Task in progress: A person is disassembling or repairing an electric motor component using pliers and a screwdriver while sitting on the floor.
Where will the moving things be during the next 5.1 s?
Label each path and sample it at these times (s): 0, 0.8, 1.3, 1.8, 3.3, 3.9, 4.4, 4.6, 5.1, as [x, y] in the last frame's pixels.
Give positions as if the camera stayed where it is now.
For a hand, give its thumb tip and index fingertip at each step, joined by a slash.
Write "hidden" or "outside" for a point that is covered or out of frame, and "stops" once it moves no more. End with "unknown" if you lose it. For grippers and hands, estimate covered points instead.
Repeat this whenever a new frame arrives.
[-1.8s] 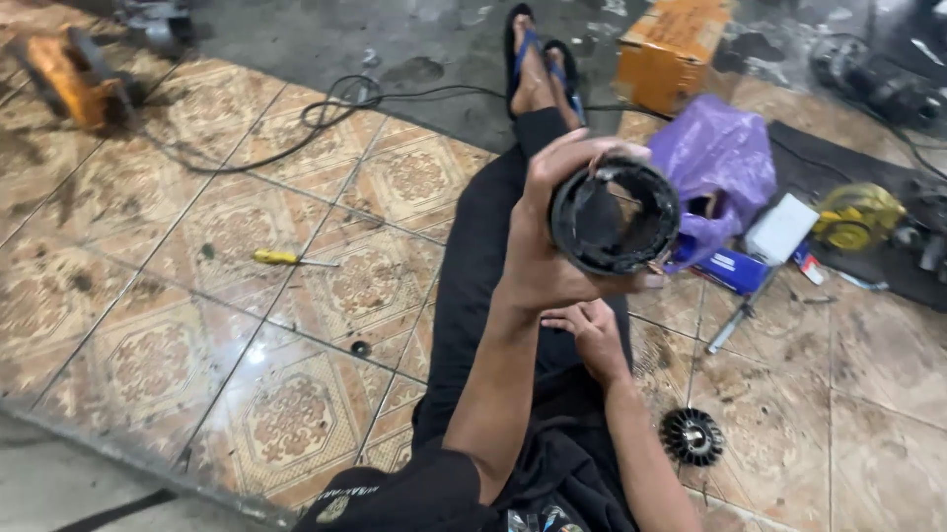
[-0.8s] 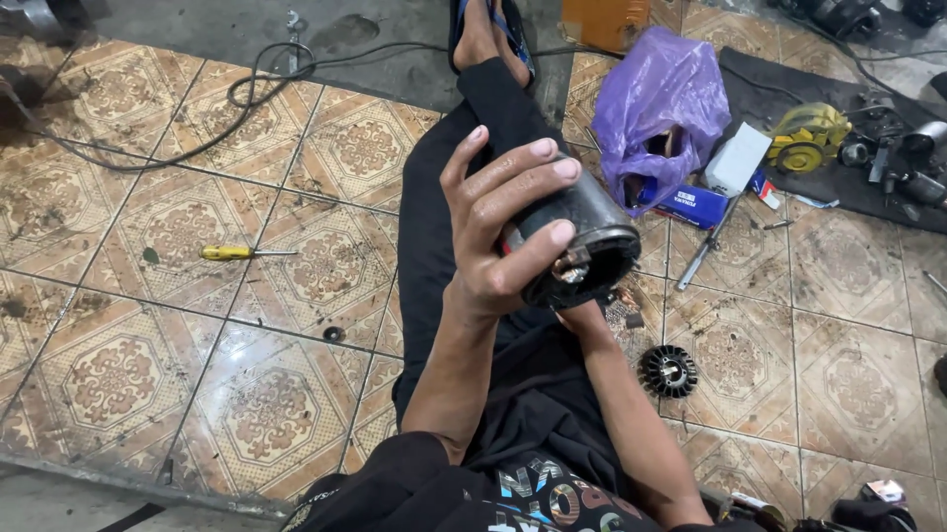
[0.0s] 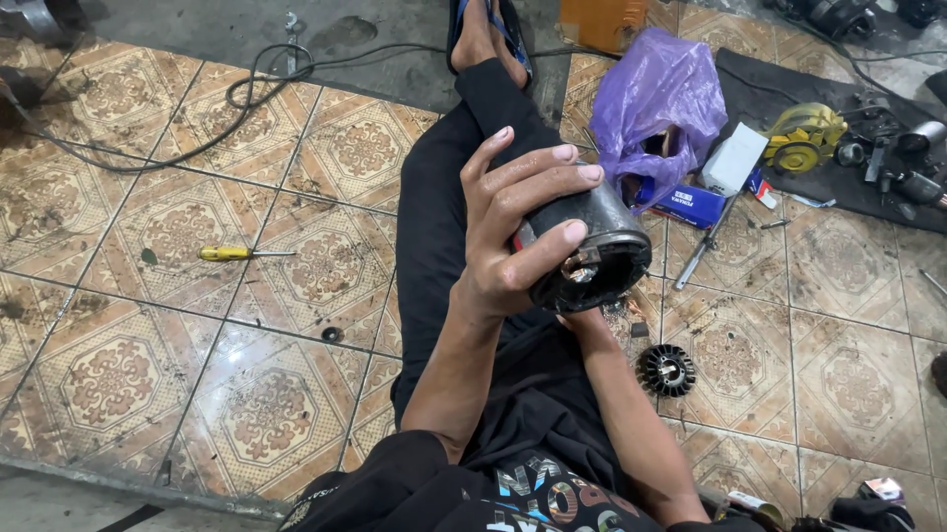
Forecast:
dark cylindrical motor housing: [586, 245] [502, 187] [469, 197] [466, 198] [442, 195] [441, 180] [504, 209] [504, 213] [515, 223]
orange-handled needle-nose pliers: hidden hidden hidden hidden hidden hidden [565, 185] [596, 247] [622, 294]
left hand: [577, 249]/[588, 234] [509, 184]/[503, 170] [461, 186]/[476, 182] [457, 187]/[472, 184] [425, 202]/[441, 174] [442, 212]/[438, 142] [543, 237]/[517, 150] [536, 223]/[517, 161] [549, 234]/[536, 192]
right hand: [519, 270]/[516, 250] [572, 248]/[577, 231] [576, 251]/[577, 236] [578, 254]/[578, 239] [480, 230]/[488, 221] [472, 253]/[487, 267] [577, 222]/[559, 210] [607, 275]/[593, 287] [646, 317]/[608, 306]

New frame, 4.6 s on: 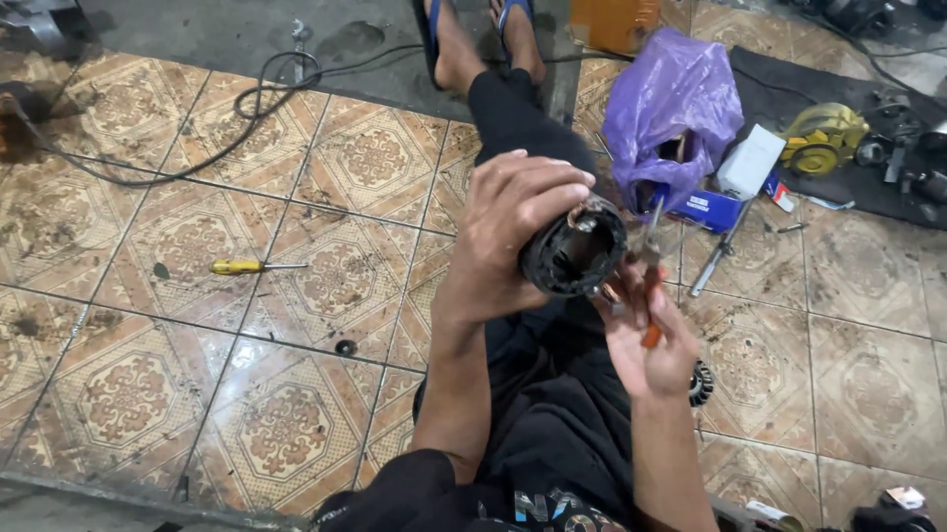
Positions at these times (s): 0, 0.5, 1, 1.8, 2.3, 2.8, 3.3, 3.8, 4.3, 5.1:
dark cylindrical motor housing: [573, 244] [590, 259] [593, 288] [576, 254] [567, 260] [566, 258] [570, 267] [515, 232] [496, 237] [419, 246]
orange-handled needle-nose pliers: [648, 266] [680, 318] [676, 326] [659, 380] [614, 389] [607, 380] [589, 376] [556, 333] [547, 331] [538, 320]
left hand: [604, 253]/[592, 191] [626, 269]/[618, 227] [618, 278]/[611, 295] [604, 247]/[600, 250] [600, 272]/[612, 293] [587, 276]/[608, 289] [584, 289]/[616, 307] [545, 246]/[545, 248] [516, 249]/[514, 228] [457, 283]/[405, 217]
right hand: [660, 296]/[646, 309] [708, 343]/[666, 331] [704, 356]/[665, 342] [691, 412]/[639, 402] [640, 399]/[592, 405] [633, 381]/[601, 424] [615, 376]/[570, 401] [567, 343]/[553, 367] [551, 350]/[553, 355] [559, 328]/[531, 352]

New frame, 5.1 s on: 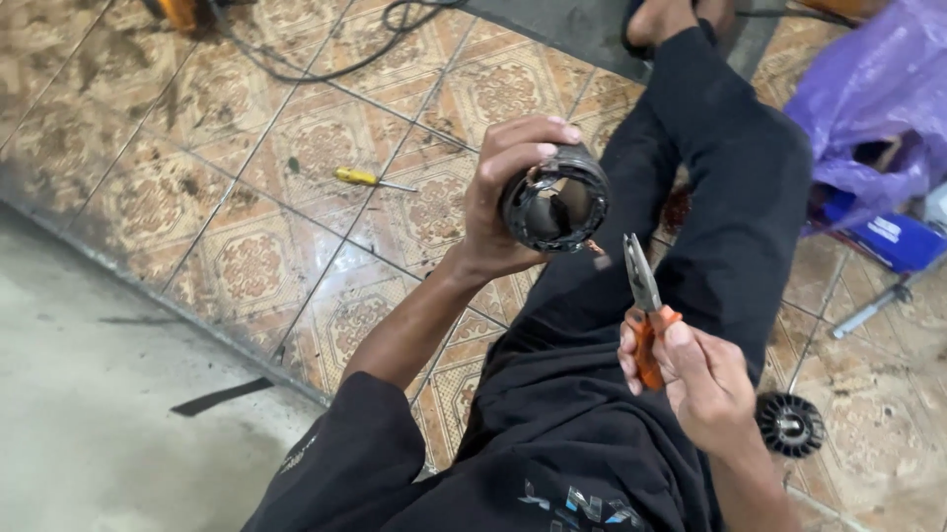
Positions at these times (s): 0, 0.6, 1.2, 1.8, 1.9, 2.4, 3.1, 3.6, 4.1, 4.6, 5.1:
dark cylindrical motor housing: [555, 197] [487, 164] [492, 179] [504, 199] [503, 201] [498, 195] [476, 201] [489, 223] [480, 223] [485, 215] [495, 200]
orange-handled needle-nose pliers: [650, 310] [547, 293] [554, 303] [544, 300] [546, 302] [528, 317] [526, 327] [503, 333] [495, 328] [524, 324] [565, 350]
left hand: [584, 248]/[550, 160] [529, 203]/[474, 116] [530, 199]/[485, 137] [536, 210]/[506, 166] [533, 212]/[509, 175] [536, 216]/[499, 163] [524, 207]/[485, 196] [533, 259]/[483, 254] [487, 264]/[480, 285] [522, 232]/[502, 225] [532, 229]/[524, 222]
right hand: [673, 326]/[629, 341] [575, 295]/[548, 302] [592, 305]/[613, 338] [586, 304]/[532, 325] [584, 304]/[534, 327] [539, 332]/[525, 353] [544, 334]/[530, 347] [520, 334]/[508, 326] [489, 323]/[487, 318] [529, 318]/[510, 324] [596, 359]/[544, 355]

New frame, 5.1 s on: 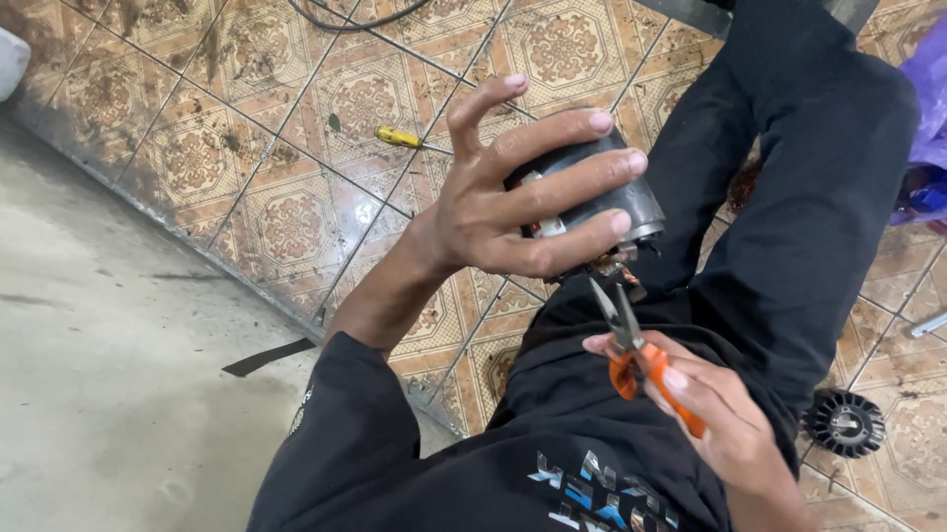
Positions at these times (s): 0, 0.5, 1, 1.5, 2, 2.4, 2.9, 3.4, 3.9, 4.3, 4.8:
dark cylindrical motor housing: [587, 192] [611, 203] [598, 216] [553, 203] [569, 217] [599, 185] [583, 181] [605, 201] [574, 161] [546, 154] [531, 157]
orange-handled needle-nose pliers: [633, 349] [647, 365] [631, 370] [609, 361] [629, 344] [618, 328] [601, 315] [607, 314] [598, 278] [582, 261] [613, 234]
left hand: [626, 226]/[625, 222] [646, 243]/[653, 244] [611, 286]/[593, 269] [651, 228]/[523, 255] [646, 189]/[580, 283] [614, 250]/[617, 226] [604, 193]/[581, 153] [650, 234]/[614, 153] [601, 174]/[581, 122] [579, 191]/[545, 106] [555, 180]/[524, 115]
right hand: [670, 363]/[608, 352] [693, 388]/[618, 381] [671, 383]/[607, 399] [644, 369]/[573, 379] [647, 363]/[609, 396] [631, 347]/[598, 343] [607, 335]/[585, 330] [615, 331]/[595, 316] [619, 295]/[580, 308] [612, 269]/[622, 319] [637, 241]/[647, 285]

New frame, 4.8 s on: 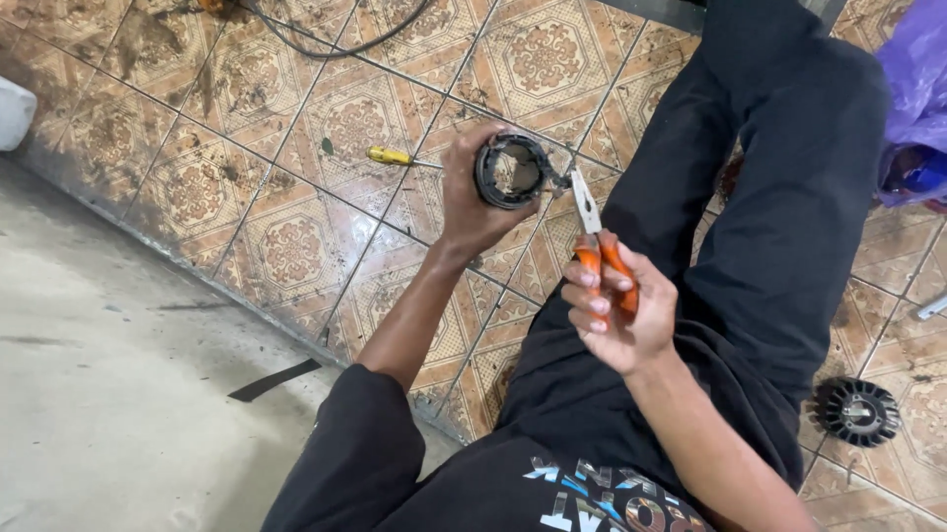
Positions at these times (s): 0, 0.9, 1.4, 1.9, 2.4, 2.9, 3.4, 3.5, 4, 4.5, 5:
dark cylindrical motor housing: [511, 170] [438, 196] [434, 204] [458, 215] [480, 231] [497, 248] [496, 256] [507, 255] [522, 260] [527, 260] [535, 245]
orange-handled needle-nose pliers: [595, 239] [568, 219] [558, 230] [558, 243] [611, 307] [604, 361] [606, 377] [607, 377] [605, 379] [609, 383] [655, 372]
curved black plastic fragment: [559, 177] [542, 143] [530, 154] [551, 195] hidden hidden hidden hidden hidden hidden hidden
left hand: [537, 190]/[499, 130] [487, 209]/[421, 160] [488, 221]/[416, 167] [497, 218]/[448, 183] [519, 240]/[487, 211] [535, 271]/[491, 238] [524, 267]/[480, 232] [560, 274]/[494, 244] [551, 297]/[523, 284] [547, 302]/[531, 283] [565, 301]/[559, 281]
right hand: [619, 244]/[632, 288] [568, 235]/[560, 274] [561, 244]/[549, 271] [577, 250]/[555, 263] [640, 317]/[592, 306] [646, 366]/[583, 370] [650, 381]/[583, 389] [652, 383]/[583, 393] [647, 372]/[600, 413] [640, 385]/[664, 436] [671, 387]/[640, 380]

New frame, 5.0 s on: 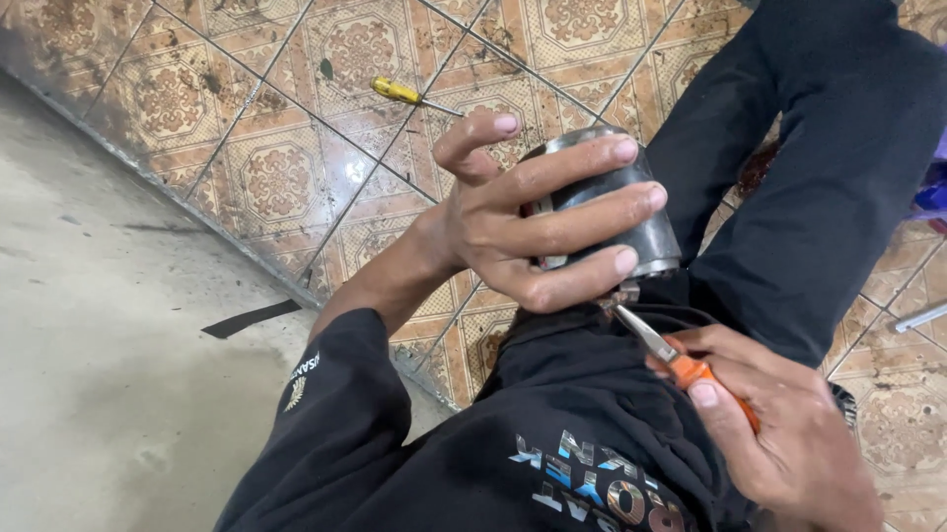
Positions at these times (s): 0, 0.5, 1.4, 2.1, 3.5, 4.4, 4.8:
dark cylindrical motor housing: [599, 210] [605, 203] [625, 189] [633, 174] [623, 195] [639, 199] [671, 211]
orange-handled needle-nose pliers: [678, 361] [674, 361] [656, 341] [700, 324] [637, 336] [750, 343] [764, 349]
left hand: [621, 279]/[625, 256] [625, 241]/[622, 221] [653, 218]/[628, 193] [651, 206]/[662, 205] [730, 209]/[577, 197] [724, 181]/[642, 255] [713, 260]/[684, 270]
right hand: [696, 379]/[656, 366] [706, 369]/[637, 355] [687, 339]/[653, 406] [731, 334]/[697, 364] [681, 348]/[608, 378] [783, 368]/[749, 382] [789, 382]/[784, 364]

